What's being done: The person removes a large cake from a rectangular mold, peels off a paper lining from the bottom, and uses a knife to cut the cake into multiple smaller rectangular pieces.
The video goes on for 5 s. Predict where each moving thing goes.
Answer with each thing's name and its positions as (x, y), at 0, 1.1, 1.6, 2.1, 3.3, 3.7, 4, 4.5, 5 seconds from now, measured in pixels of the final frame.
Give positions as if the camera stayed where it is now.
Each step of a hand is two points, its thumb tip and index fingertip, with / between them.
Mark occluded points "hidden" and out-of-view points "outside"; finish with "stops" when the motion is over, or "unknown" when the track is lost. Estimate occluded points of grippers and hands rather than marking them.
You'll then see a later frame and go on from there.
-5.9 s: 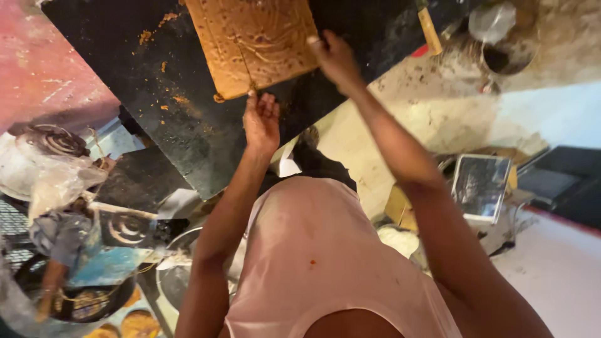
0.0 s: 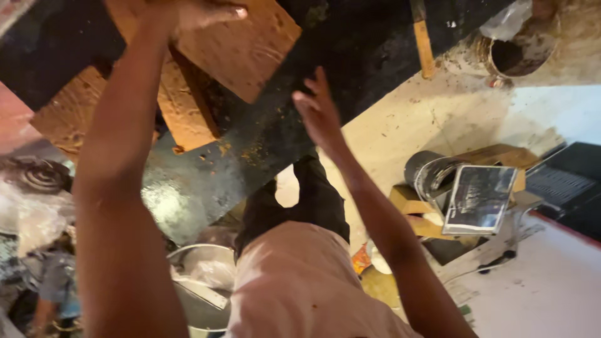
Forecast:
square cake piece with swirled top: (68, 115) (68, 115) (68, 115) (68, 115) (68, 115) (97, 145) (103, 129) (67, 140) (217, 128)
square cake piece with dimpled top: (239, 45) (280, 82) (277, 76) (273, 68) (263, 81) stops
long knife with wooden handle: (420, 23) (420, 23) (420, 23) (420, 23) (309, 148) (299, 77) (289, 125) stops
left hand: (249, 21)/outside (228, 86)/(230, 71) (232, 136)/(239, 123) (296, 108)/(264, 84) (233, 115)/(210, 101) (77, 153)/(70, 154) (84, 131)/(85, 132) (69, 140)/(19, 138) (192, 131)/(194, 121)
right hand: (298, 97)/(321, 69) (309, 80)/(309, 53) (312, 60)/(315, 30) (398, 30)/(424, 3) (341, 154)/(339, 134) (360, 69)/(352, 40) (275, 83)/(273, 63) (245, 108)/(238, 93) (228, 102)/(225, 80)

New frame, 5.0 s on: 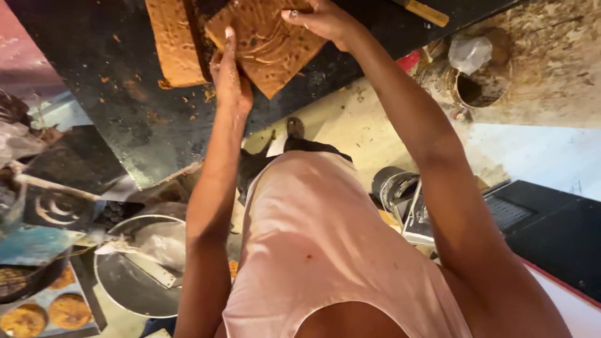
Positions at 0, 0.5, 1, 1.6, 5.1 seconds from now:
square cake piece with swirled top: (268, 39) (270, 44) (192, 38) (76, 11) (80, 27)
long narrow cake strip: (176, 36) (176, 36) (176, 36) (176, 36) (343, 56)
left hand: (238, 37)/(235, 36) (237, 45)/(237, 43) (146, 53)/(141, 36) (53, 21)/(42, 15) (305, 33)/outside
right hand: (285, 19)/(284, 3) (284, 22)/(289, 8) (225, 23)/(226, 11) (138, 31)/(152, 10) (317, 89)/(362, 48)

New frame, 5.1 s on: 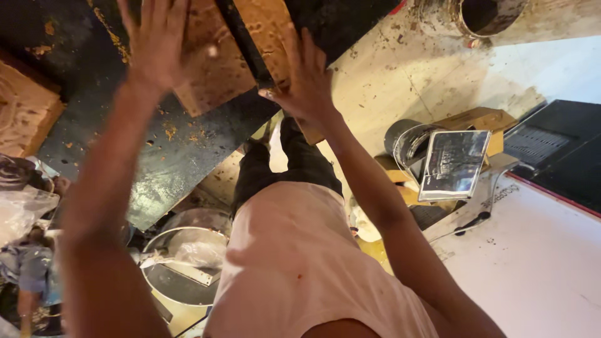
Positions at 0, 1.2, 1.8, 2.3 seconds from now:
square cake piece with dimpled top: (208, 56) (192, 70) (191, 77) (196, 74)
long narrow cake strip: (277, 52) (257, 63) (259, 67) (266, 75)
left hand: (218, 47)/outside (242, 99)/(238, 67) (245, 99)/(228, 58) (246, 96)/(231, 59)
right hand: (266, 97)/(294, 33) (271, 121)/(265, 67) (263, 130)/(264, 65) (317, 27)/outside

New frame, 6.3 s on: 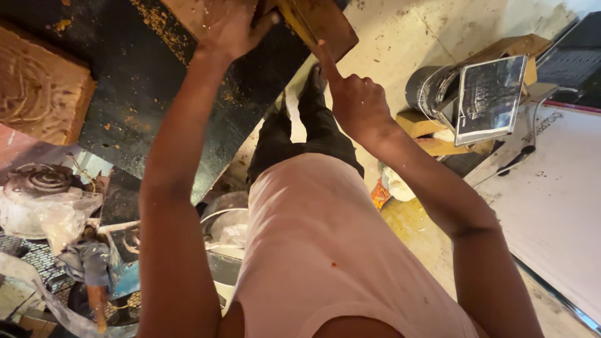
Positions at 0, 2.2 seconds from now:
long knife with wooden handle: (305, 36) (277, 84)
right hand: (350, 95)/(330, 41) (285, 161)/(291, 125)

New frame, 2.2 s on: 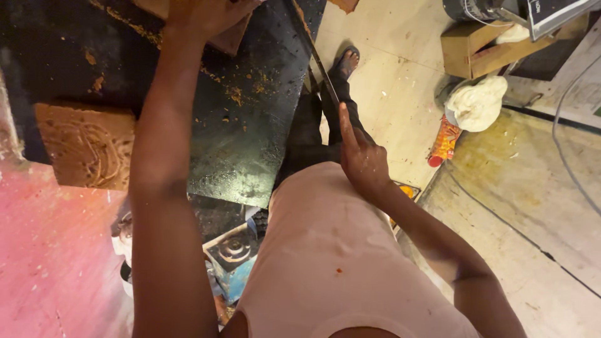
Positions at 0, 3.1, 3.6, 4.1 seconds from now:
long narrow cake strip: (345, 5) (345, 5) (345, 5) outside
long knife with wooden handle: (321, 70) (323, 76) outside outside

